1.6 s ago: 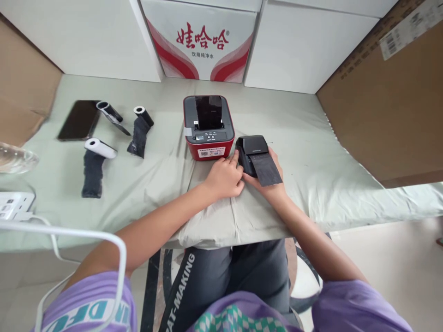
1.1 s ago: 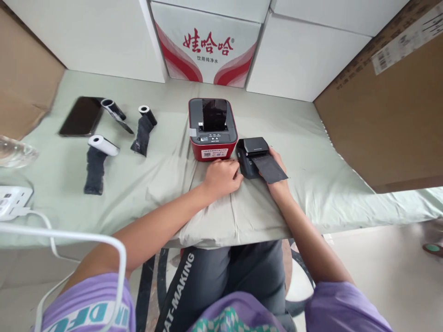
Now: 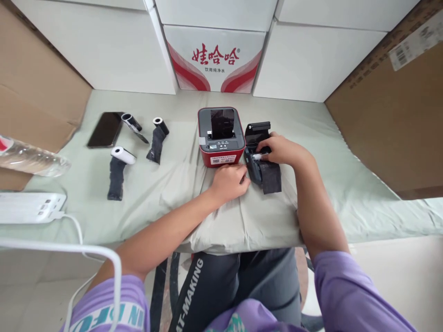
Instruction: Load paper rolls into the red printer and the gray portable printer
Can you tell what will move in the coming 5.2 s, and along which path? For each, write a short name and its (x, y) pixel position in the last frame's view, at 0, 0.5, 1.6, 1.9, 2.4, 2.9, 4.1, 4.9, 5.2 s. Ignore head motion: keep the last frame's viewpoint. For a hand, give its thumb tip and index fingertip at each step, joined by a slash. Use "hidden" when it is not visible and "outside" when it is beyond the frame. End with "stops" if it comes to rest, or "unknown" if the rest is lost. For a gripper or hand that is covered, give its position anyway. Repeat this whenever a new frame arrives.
white paper roll with long dark tail: (258, 157) (261, 154) (270, 141) (281, 121) (203, 113) (96, 125) (126, 174) (129, 174) (121, 172)
left hand: (244, 176)/(245, 177) (245, 176)/(244, 177) (245, 176)/(245, 177) (246, 175)/(245, 177) (246, 170)/(246, 172) (248, 188)/(246, 188) (252, 184)/(253, 184) (251, 184)/(251, 187) (250, 184)/(250, 187)
right hand: (261, 158)/(256, 153) (265, 155)/(260, 152) (272, 145)/(268, 141) (280, 129)/(276, 122) (197, 93)/(197, 99) (108, 142)/(107, 135) (114, 150)/(125, 174) (129, 174)/(124, 174) (123, 171)/(119, 175)

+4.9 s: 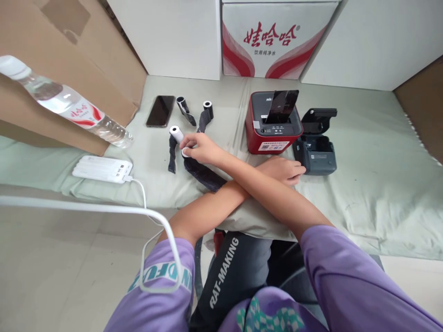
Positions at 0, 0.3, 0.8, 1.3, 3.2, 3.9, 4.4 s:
white paper roll with long dark tail: (187, 150) (181, 147) (178, 147) (182, 151) stops
white paper roll with short dark tail: (177, 135) (177, 135) (177, 135) (177, 135) (316, 140) (316, 137) (313, 144)
right hand: (184, 151)/(181, 150) (180, 147)/(177, 150) (173, 144)/(174, 153) (180, 149)/(173, 147) (325, 154)/(298, 131) (316, 142)/(306, 133) (338, 129)/(330, 119)

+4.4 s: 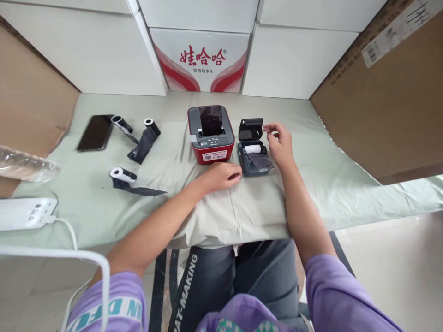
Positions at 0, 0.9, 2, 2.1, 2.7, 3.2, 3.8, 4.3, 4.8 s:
left hand: (237, 176)/(239, 180) (237, 175)/(248, 160) (250, 148)/(247, 142) (250, 148)/(248, 142) (244, 152)/(241, 141) stops
right hand: (266, 134)/(260, 126) (255, 146)/(249, 136) (260, 145)/(255, 139) (260, 146)/(255, 139) (261, 142)/(257, 136) (263, 147)/(255, 138) (264, 147)/(255, 138) (263, 146)/(255, 138) (264, 164)/(265, 147)

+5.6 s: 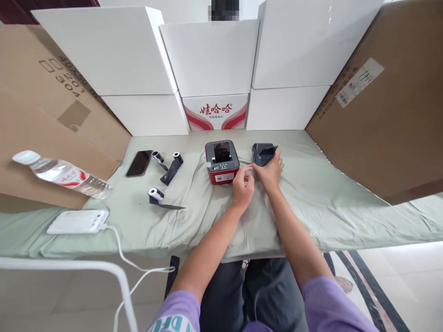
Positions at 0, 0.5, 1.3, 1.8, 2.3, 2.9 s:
left hand: (250, 177)/(254, 169) (227, 168)/(231, 166) (208, 165)/(205, 147) (210, 161)/(204, 148) (207, 160)/(207, 149) (207, 160)/(208, 149)
right hand: (254, 166)/(278, 152) (247, 158)/(258, 145) (241, 160)/(242, 152) (241, 160)/(238, 155) (239, 159)/(233, 152) (230, 154)/(225, 157)

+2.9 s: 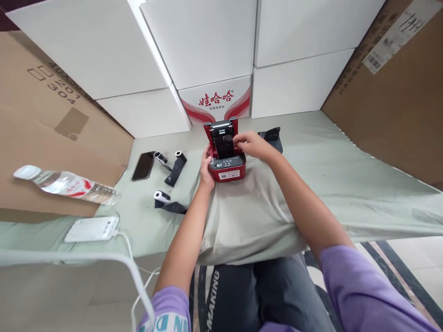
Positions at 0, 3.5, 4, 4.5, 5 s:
black paper roll with short tail: (181, 158) (213, 134) (221, 147) hidden hidden
black paper roll with long tail: (224, 147) (193, 164) stops
right hand: (235, 147)/(230, 151) (207, 123)/(210, 120) (224, 151)/(219, 145) (226, 151)/(222, 151) (232, 116)/(230, 118)

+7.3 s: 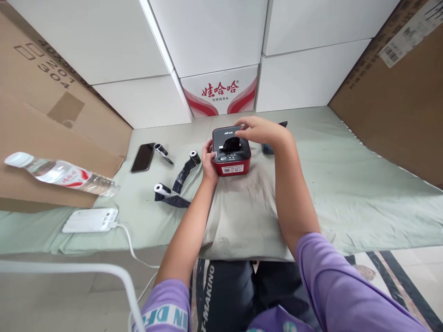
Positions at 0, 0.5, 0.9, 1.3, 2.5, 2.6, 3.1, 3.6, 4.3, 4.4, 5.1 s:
gray portable printer: (270, 146) (270, 146) (270, 146) (270, 146) (270, 146) (270, 146) (270, 146) (276, 144) (255, 173) stops
red printer: (231, 151) (231, 151) (231, 151) (231, 149) (231, 142) (230, 133) (226, 136) stops
left hand: (213, 151)/(212, 140) (212, 149)/(213, 141) (213, 151)/(213, 144) (220, 153)/(215, 142) (235, 163)/(221, 145) (235, 158)/(220, 141) (230, 152)/(216, 135) (236, 163)/(242, 158) (240, 169)/(245, 165) stops
right hand: (235, 136)/(233, 130) (236, 139)/(239, 137) (237, 143)/(244, 140) (236, 165)/(240, 136) (239, 161)/(242, 141) (241, 155)/(243, 136) (250, 151)/(249, 136) (263, 152)/(282, 137) (247, 177)/(268, 159) (247, 175)/(268, 157) (277, 159)/(268, 157)

